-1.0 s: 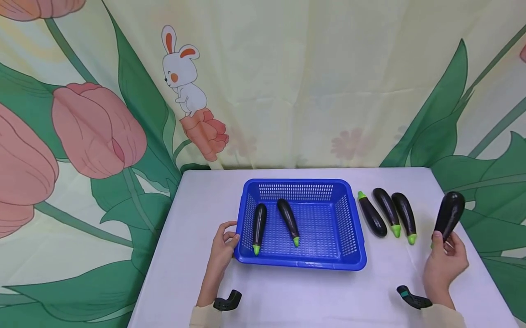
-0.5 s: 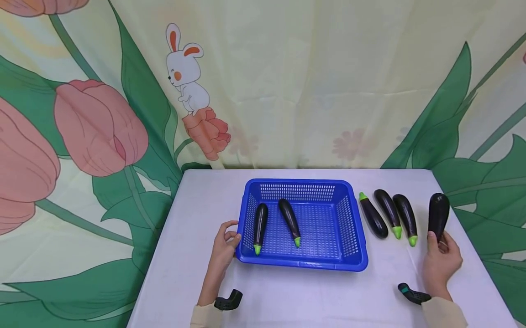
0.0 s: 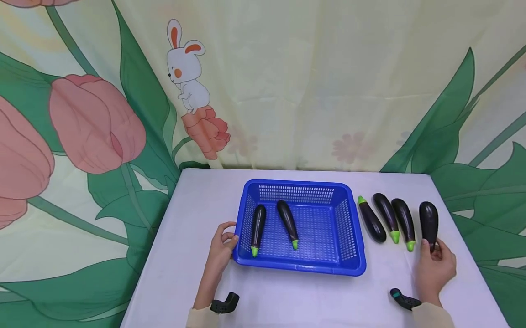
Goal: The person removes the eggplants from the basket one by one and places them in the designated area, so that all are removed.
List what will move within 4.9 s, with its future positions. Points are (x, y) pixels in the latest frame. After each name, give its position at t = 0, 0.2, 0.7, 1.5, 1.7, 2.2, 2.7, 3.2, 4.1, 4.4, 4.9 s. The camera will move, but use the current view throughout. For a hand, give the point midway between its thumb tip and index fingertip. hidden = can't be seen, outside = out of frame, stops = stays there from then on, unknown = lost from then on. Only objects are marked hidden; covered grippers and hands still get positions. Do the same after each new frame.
dark purple eggplant: (429, 224) (424, 225) (420, 226) stops

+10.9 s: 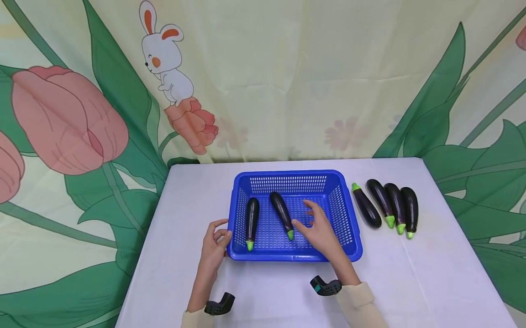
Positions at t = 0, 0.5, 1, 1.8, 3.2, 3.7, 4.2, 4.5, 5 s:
dark purple eggplant: (282, 212) (282, 212) (282, 212) (282, 212) (310, 197) (341, 190) (366, 193) (365, 200) (359, 208)
right hand: (303, 211) (292, 215) (290, 218) (291, 221) (321, 208) (351, 202) (377, 205) (377, 212) (370, 220)

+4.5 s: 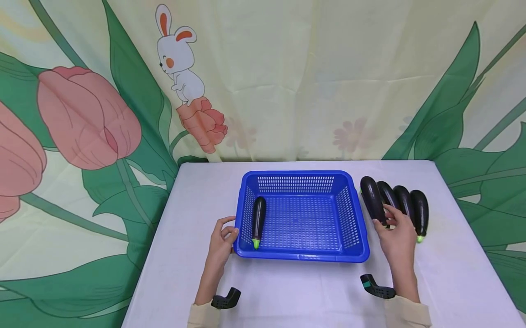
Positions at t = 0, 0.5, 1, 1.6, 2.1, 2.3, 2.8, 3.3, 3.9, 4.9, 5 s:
dark purple eggplant: (373, 200) (367, 209) (367, 211) (369, 212) (367, 213) stops
right hand: (386, 214) (378, 222) (378, 223) (382, 226) (383, 227) (383, 225) (379, 218) (328, 219) (300, 221) (266, 228) (265, 229)

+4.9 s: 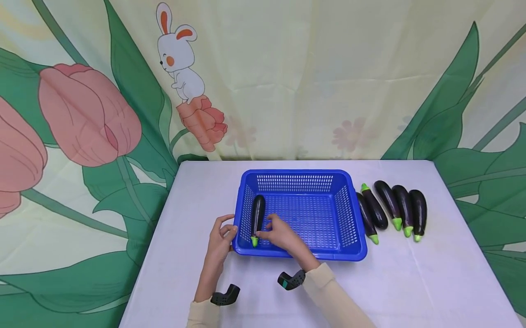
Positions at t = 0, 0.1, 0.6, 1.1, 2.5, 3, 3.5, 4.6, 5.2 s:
dark purple eggplant: (258, 218) (258, 218) (258, 217) (257, 217) (272, 210) (296, 196) (319, 188) (407, 189) (438, 199)
right hand: (264, 226) (264, 227) (261, 227) (262, 221) (278, 221) (302, 208) (327, 200) (415, 202) (446, 212)

